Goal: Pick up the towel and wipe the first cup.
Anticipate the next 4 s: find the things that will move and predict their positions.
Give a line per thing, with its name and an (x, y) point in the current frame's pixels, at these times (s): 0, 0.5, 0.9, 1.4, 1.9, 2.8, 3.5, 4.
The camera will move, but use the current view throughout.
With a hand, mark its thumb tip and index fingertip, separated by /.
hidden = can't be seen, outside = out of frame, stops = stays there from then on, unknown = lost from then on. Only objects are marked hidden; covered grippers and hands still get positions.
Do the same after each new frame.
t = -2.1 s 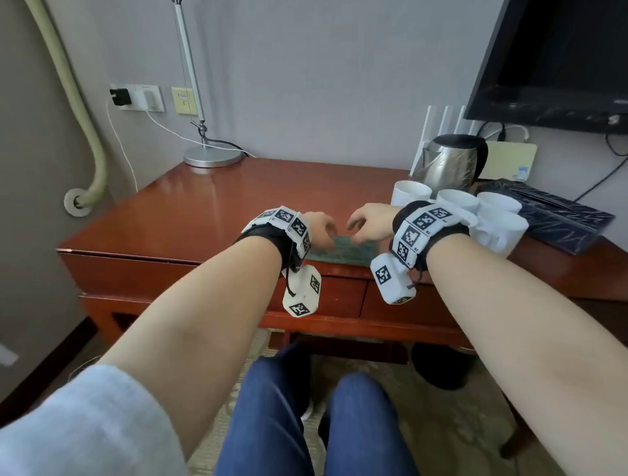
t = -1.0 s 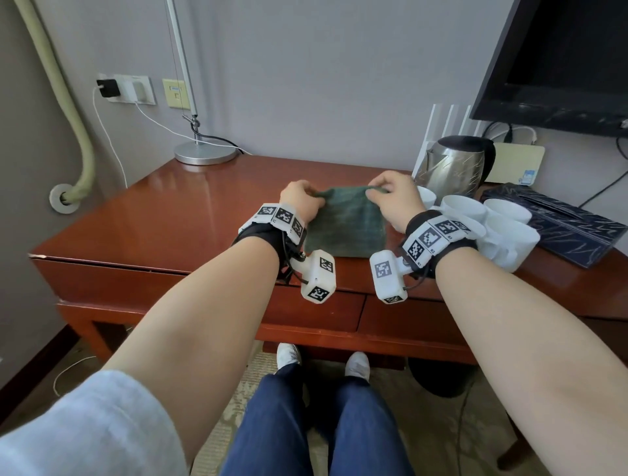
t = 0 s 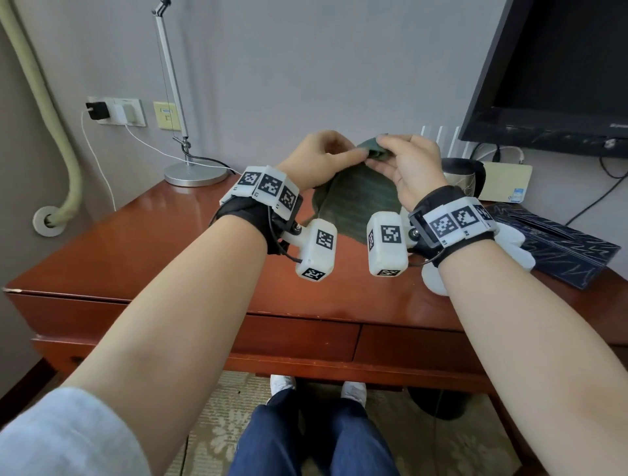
green towel: (355, 194) (369, 203) (348, 212) (392, 229) (486, 269) (520, 353) (513, 347) (500, 345)
white ceramic cup: (437, 277) (437, 277) (437, 277) hidden hidden hidden (480, 284) (476, 269)
left hand: (361, 147)/(353, 152) (354, 141)/(357, 151) (374, 131)/(368, 146) (385, 128)/(388, 134) (465, 230)/(467, 225) (522, 280)/(475, 270) (498, 298)/(473, 278) (477, 296)/(460, 276)
right hand: (380, 139)/(386, 142) (381, 140)/(383, 153) (359, 174)/(354, 170) (424, 126)/(384, 146) (539, 209)/(505, 189) (532, 290)/(527, 280) (518, 290)/(520, 290) (505, 289)/(506, 288)

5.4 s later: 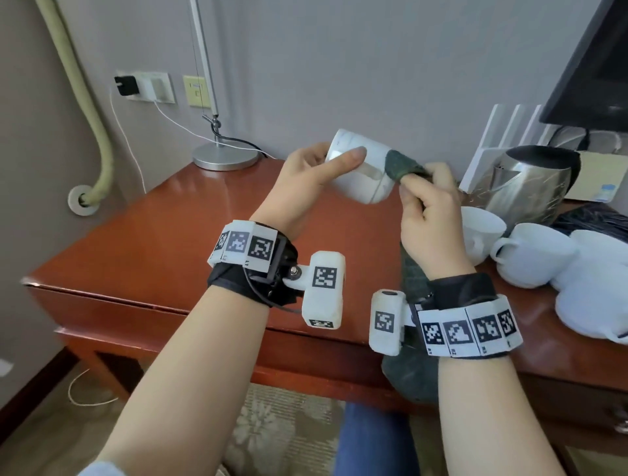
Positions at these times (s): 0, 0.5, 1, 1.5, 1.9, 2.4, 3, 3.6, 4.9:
green towel: (414, 285) (434, 288) (474, 270) (449, 297) (387, 236) (375, 231) (375, 232) (456, 306) (457, 308)
white ceramic cup: (361, 167) (396, 174) (455, 139) (386, 198) (346, 244) (350, 258) (351, 258) (336, 255) (337, 255)
left hand: (361, 155)/(365, 164) (396, 153)/(401, 166) (467, 108)/(454, 130) (383, 177)/(386, 184) (350, 223)/(355, 229) (348, 244)/(360, 240) (338, 223)/(331, 236) (309, 231)/(313, 234) (311, 230)/(317, 234)
right hand: (408, 190)/(391, 186) (438, 202)/(420, 201) (489, 187)/(470, 185) (436, 219)/(424, 223) (348, 255)/(366, 234) (351, 292)/(356, 223) (339, 288)/(357, 227) (383, 279)/(366, 265) (381, 284)/(359, 281)

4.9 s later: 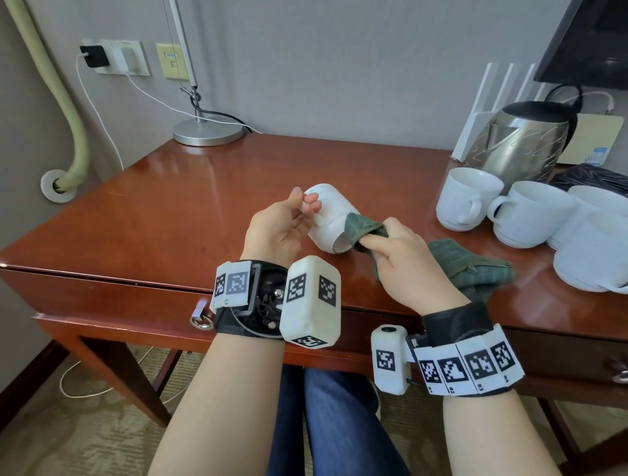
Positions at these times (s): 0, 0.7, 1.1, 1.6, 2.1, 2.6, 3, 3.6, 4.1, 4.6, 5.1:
green towel: (457, 265) (460, 267) (458, 263) (458, 262) (464, 261) (474, 263) (479, 263) (472, 263) (468, 264) (474, 266) (474, 270)
white ceramic cup: (330, 218) (333, 219) (342, 218) (343, 219) (344, 220) (350, 223) (353, 223) (351, 222) (349, 221) (352, 224) (341, 221)
left hand: (302, 193)/(308, 197) (301, 191)/(305, 192) (321, 187)/(329, 194) (324, 185)/(330, 194) (325, 187)/(333, 197) (337, 189)/(345, 200) (339, 190)/(346, 204) (335, 193)/(342, 207) (327, 191)/(334, 200) (332, 196)/(339, 202) (312, 193)/(323, 199)
right hand: (377, 246)/(354, 244) (383, 242)/(361, 234) (382, 243)/(352, 249) (382, 235)/(351, 240) (383, 230)/(354, 234) (390, 222)/(355, 214) (386, 221)/(352, 211) (393, 240)/(352, 230) (392, 248)/(354, 236) (386, 224)/(343, 210) (379, 231)/(360, 219)

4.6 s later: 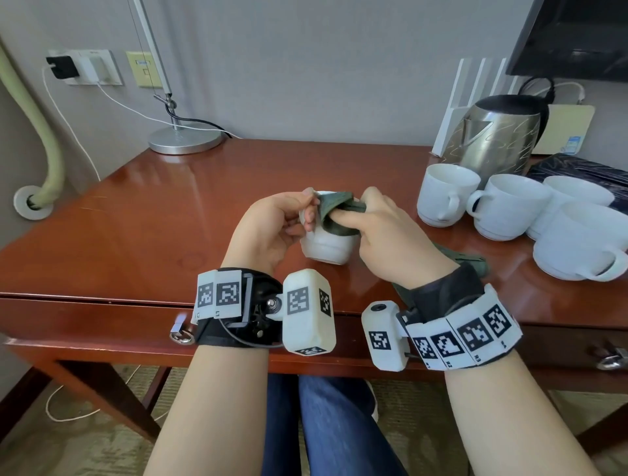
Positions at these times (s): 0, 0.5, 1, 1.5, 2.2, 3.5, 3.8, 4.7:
green towel: (453, 263) (453, 267) (330, 186) (322, 182) (380, 237) (380, 244) (377, 249) (377, 260)
white ceramic cup: (330, 228) (319, 225) (310, 226) (307, 223) (317, 225) (312, 180) (314, 176) (314, 188)
left hand: (308, 200)/(315, 206) (288, 199)/(299, 204) (264, 203)/(280, 212) (306, 245)/(293, 184) (314, 259)/(296, 193) (326, 221)/(278, 164) (330, 221)/(283, 165) (348, 221)/(292, 162)
right hand: (364, 226)/(320, 213) (357, 233)/(338, 222) (313, 270)/(319, 183) (311, 259)/(308, 187) (337, 176)/(348, 188) (363, 207)/(361, 207) (359, 205)/(359, 202) (358, 214)/(359, 211)

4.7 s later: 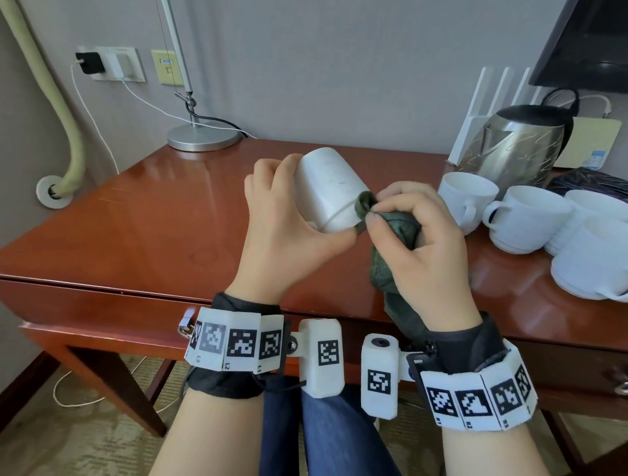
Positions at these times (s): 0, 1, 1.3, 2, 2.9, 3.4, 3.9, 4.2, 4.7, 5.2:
green towel: (390, 265) (386, 270) (389, 276) (385, 264) (386, 254) (389, 258) (396, 281) (398, 275) (389, 281) (400, 282)
white ceramic cup: (330, 189) (337, 194) (336, 191) (341, 199) (352, 207) (355, 210) (338, 185) (345, 179) (327, 163) (349, 170)
left hand: (362, 224)/(308, 163) (363, 227)/(321, 170) (352, 225)/(313, 160) (357, 233)/(327, 166) (358, 241)/(347, 167) (370, 245)/(352, 170) (352, 230)/(309, 156) (361, 224)/(307, 150) (341, 205)/(281, 133) (346, 217)/(310, 141)
right hand: (373, 218)/(373, 214) (363, 212)/(358, 205) (378, 206)/(372, 202) (376, 189)/(370, 187) (392, 166)/(391, 167) (395, 167)/(396, 168) (402, 209)/(400, 208) (405, 201)/(404, 200) (372, 209)/(374, 179) (384, 217)/(382, 162)

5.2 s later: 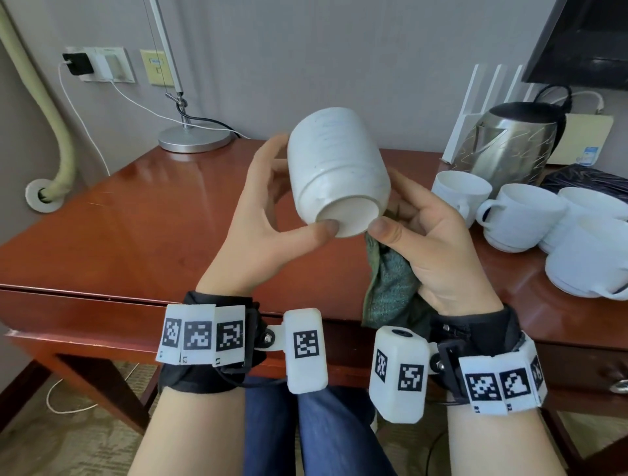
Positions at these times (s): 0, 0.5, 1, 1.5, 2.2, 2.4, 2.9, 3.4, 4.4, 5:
green towel: (391, 285) (393, 277) (377, 269) (370, 274) (381, 268) (381, 267) (393, 275) (383, 268) (377, 281) (371, 287)
white ceramic cup: (338, 171) (339, 174) (320, 160) (323, 170) (327, 164) (327, 177) (328, 183) (336, 178) (338, 183) (340, 184)
left hand: (334, 220)/(297, 141) (346, 228)/(306, 143) (345, 208)/(285, 141) (341, 220)/(282, 144) (346, 208)/(284, 139) (353, 218)/(292, 142) (348, 226)/(296, 132) (352, 224)/(312, 137) (356, 226)/(316, 136) (354, 227)/(318, 140)
right hand: (373, 219)/(372, 162) (376, 212)/(409, 167) (360, 192)/(359, 173) (361, 195)/(354, 191) (395, 179)/(399, 175) (378, 177)/(374, 174) (390, 196)/(380, 194) (380, 185)/(377, 185) (366, 202)/(356, 190) (361, 209)/(353, 198)

